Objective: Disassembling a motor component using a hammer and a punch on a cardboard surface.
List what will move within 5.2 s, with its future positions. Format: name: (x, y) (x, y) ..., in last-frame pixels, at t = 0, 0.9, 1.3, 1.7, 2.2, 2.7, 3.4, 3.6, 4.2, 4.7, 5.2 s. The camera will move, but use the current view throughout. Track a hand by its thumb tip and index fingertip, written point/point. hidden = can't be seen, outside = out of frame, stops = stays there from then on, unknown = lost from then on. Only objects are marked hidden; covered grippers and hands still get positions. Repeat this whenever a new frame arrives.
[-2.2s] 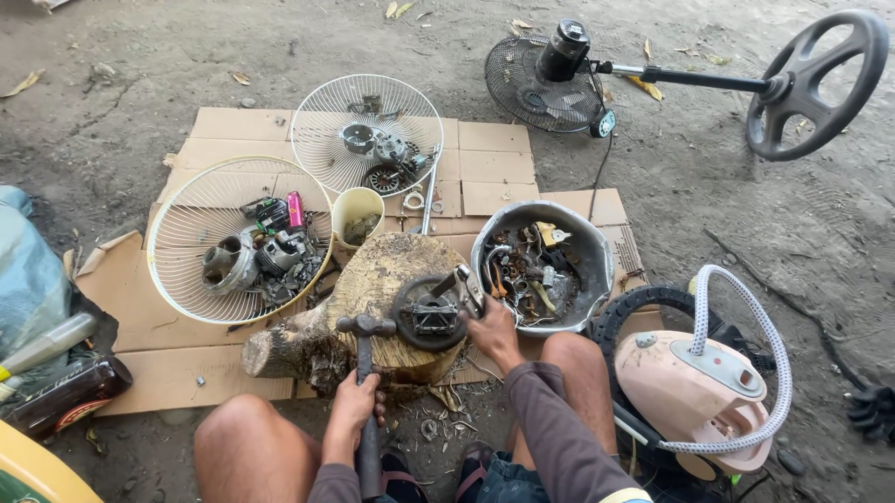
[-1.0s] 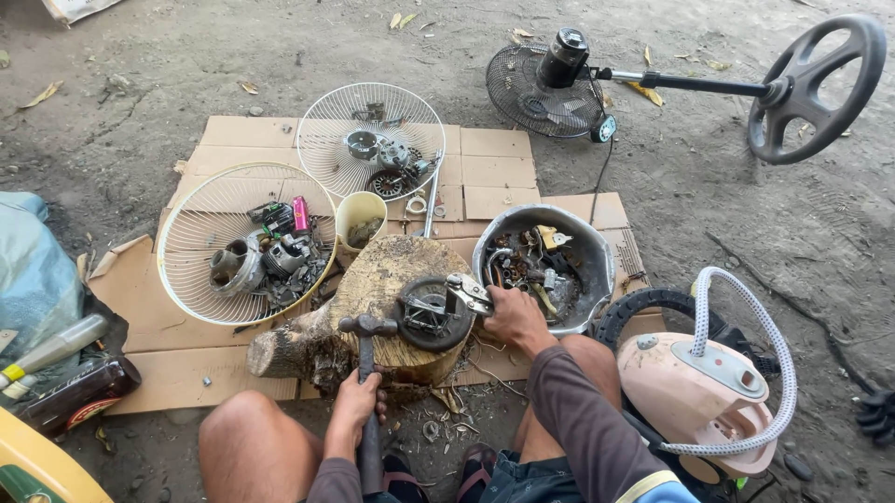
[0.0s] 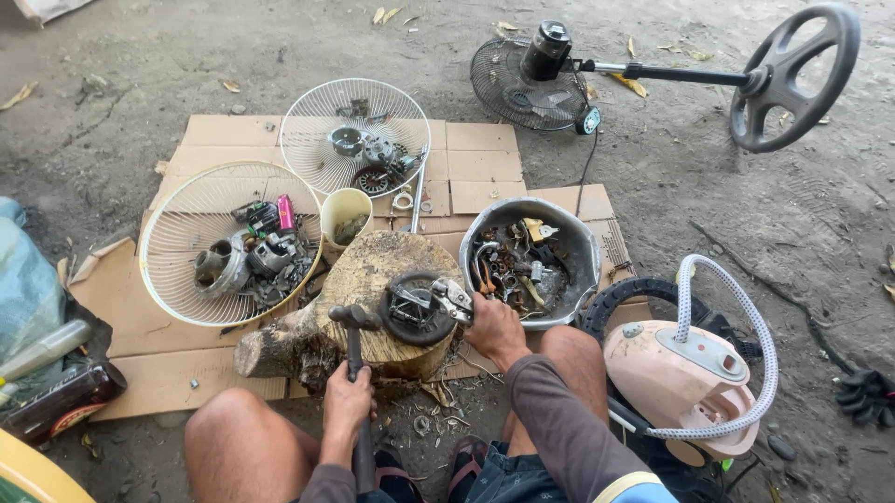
ball-peen hammer with dark handle: (354, 352) (384, 301) (373, 332) (365, 345) (387, 350) (387, 354) (389, 347) (391, 349) (419, 292) (402, 241) (423, 312)
small black wheel with metal hub and shaft: (417, 309) (426, 304) (422, 305) (421, 303) (420, 304) (421, 306) (422, 303) (423, 305) (424, 310) (421, 305) (439, 323)
left hand: (366, 369)/(371, 368) (385, 324)/(375, 308) (377, 355)/(378, 354) (374, 368)/(378, 369) (397, 371)/(397, 367) (398, 373)/(400, 371) (399, 370)/(400, 369) (399, 371)/(400, 369) (414, 331)/(410, 305) (419, 287)/(410, 269) (407, 331)/(402, 322)

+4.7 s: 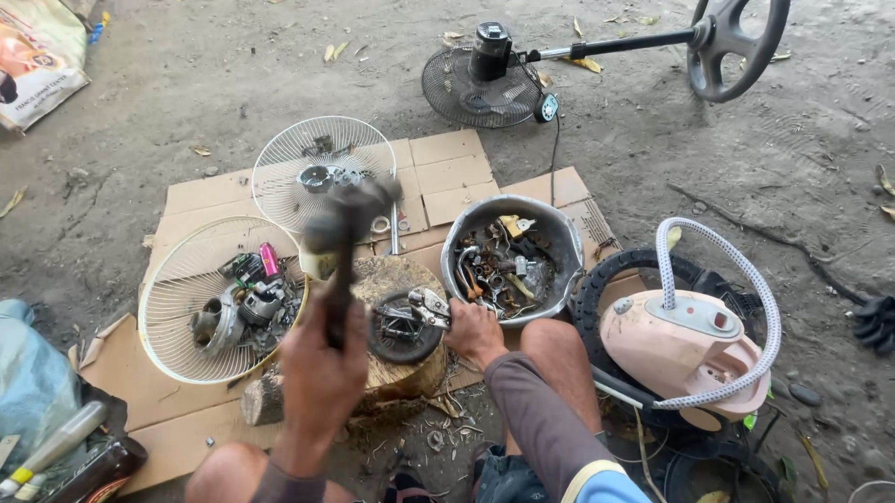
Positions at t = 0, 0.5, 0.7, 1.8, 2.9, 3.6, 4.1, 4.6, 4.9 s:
ball-peen hammer with dark handle: (341, 272) (399, 333) (362, 340) (130, 280) (361, 296) (372, 304) (397, 350) (371, 377) (374, 318)
silver locking pliers: (431, 307) (445, 318) (430, 304) (429, 307) (434, 305) (438, 304) (448, 301) (433, 303) (432, 304)
small black wheel with metal hub and shaft: (403, 327) (423, 341) (403, 325) (404, 326) (409, 322) (417, 321) (419, 320) (412, 323) (413, 326)
left hand: (365, 313)/(356, 297) (385, 355)/(380, 348) (371, 370)/(368, 366) (309, 303)/(304, 291) (383, 339)/(384, 344) (391, 333)/(388, 338) (404, 368)/(396, 357) (385, 397)/(391, 408) (392, 354)/(395, 365)

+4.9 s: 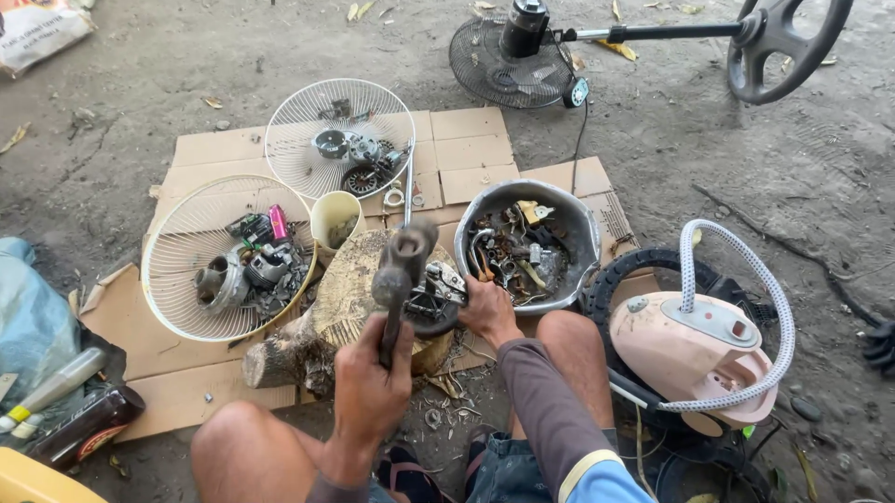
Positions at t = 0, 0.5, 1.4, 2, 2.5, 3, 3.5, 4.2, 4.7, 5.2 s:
ball-peen hammer with dark handle: (396, 293) (415, 317) (375, 307) (348, 372) (352, 363) (352, 360) (405, 314) (388, 322) (413, 314) (412, 317)
silver locking pliers: (447, 282) (453, 292) (454, 277) (466, 265) (436, 275) (435, 285) (438, 288) (442, 293) (449, 298) (449, 296)
small black wheel with metal hub and shaft: (427, 303) (427, 303) (426, 294) (424, 303) (395, 307) stops
left hand: (413, 332)/(414, 344) (427, 333)/(421, 327) (386, 335)/(384, 326) (362, 389)/(370, 398) (362, 383)/(370, 389) (364, 376)/(371, 385) (401, 347)/(395, 344) (387, 346)/(382, 332) (407, 345)/(403, 338) (407, 346)/(406, 341)
right hand: (460, 302)/(468, 295) (458, 302)/(470, 292) (464, 298)/(466, 287) (452, 284)/(456, 282) (443, 296)/(443, 290) (446, 298)/(447, 290) (440, 307)/(446, 305) (455, 306)/(452, 295) stops

